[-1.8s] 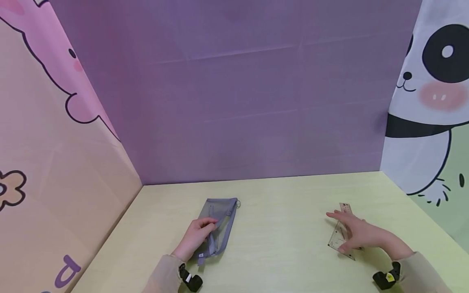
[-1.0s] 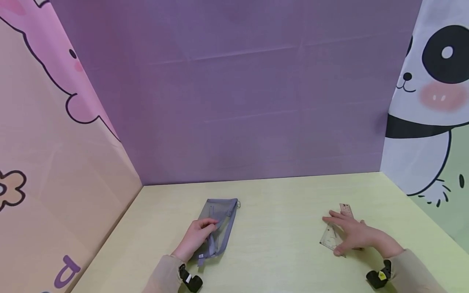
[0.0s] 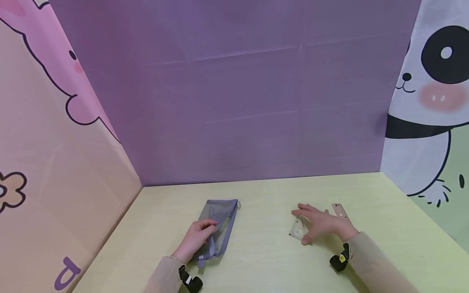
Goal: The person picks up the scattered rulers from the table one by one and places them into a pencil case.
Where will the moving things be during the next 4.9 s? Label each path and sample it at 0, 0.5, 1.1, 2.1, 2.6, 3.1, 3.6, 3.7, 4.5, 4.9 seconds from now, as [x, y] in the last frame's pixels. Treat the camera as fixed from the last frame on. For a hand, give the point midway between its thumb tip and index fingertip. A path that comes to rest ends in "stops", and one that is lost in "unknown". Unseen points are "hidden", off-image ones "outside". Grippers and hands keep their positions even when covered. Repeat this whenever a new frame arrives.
clear triangle ruler: [299, 230] [297, 229] [298, 228] [299, 222] [302, 216] [300, 219] [301, 217] [301, 217] [292, 217] [282, 219]
right hand: [289, 225] [287, 223] [287, 219] [291, 207] [297, 203] [293, 207] [292, 209] [292, 209] [284, 210] [276, 211]

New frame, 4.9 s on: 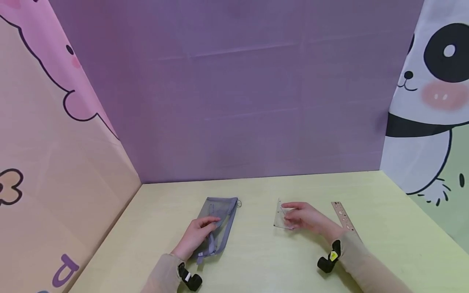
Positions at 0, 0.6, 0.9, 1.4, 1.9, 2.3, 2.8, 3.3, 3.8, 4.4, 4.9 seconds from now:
clear triangle ruler: [282, 217] [274, 220] [270, 221] [264, 221] [256, 224] [246, 227] [237, 225] [229, 225] [224, 224] [222, 225] hidden
right hand: [276, 209] [267, 210] [263, 213] [258, 214] [252, 216] [243, 218] [235, 216] [228, 215] [224, 213] [223, 213] [222, 217]

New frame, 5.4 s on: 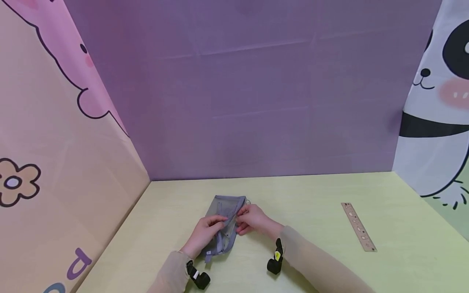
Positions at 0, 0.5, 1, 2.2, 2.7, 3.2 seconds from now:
right hand: [230, 216] [252, 217] [292, 204] [341, 210] [341, 212] [340, 207]

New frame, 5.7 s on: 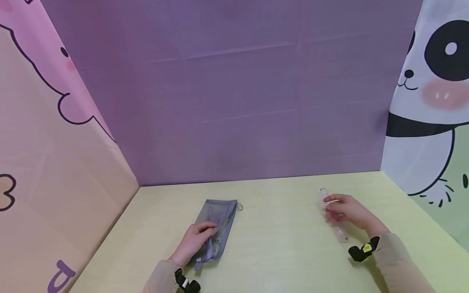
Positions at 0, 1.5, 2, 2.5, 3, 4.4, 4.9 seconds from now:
pink straight ruler: [333, 216] [328, 213] [323, 215] [317, 218] [313, 217] [297, 220] [287, 222]
right hand: [316, 203] [315, 202] [311, 202] [305, 203] [301, 202] [285, 204] [279, 207]

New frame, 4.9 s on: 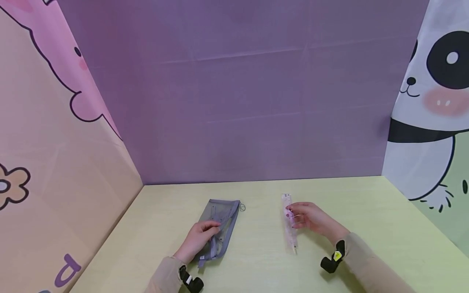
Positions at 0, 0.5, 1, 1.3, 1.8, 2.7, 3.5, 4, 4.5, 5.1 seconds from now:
pink straight ruler: [289, 223] [276, 227] [260, 229] [254, 229] [246, 231] [234, 230] [223, 230] [221, 230] [220, 230] hidden
right hand: [281, 208] [267, 210] [252, 213] [247, 213] [240, 215] [229, 213] [221, 214] [220, 216] [221, 216] [233, 212]

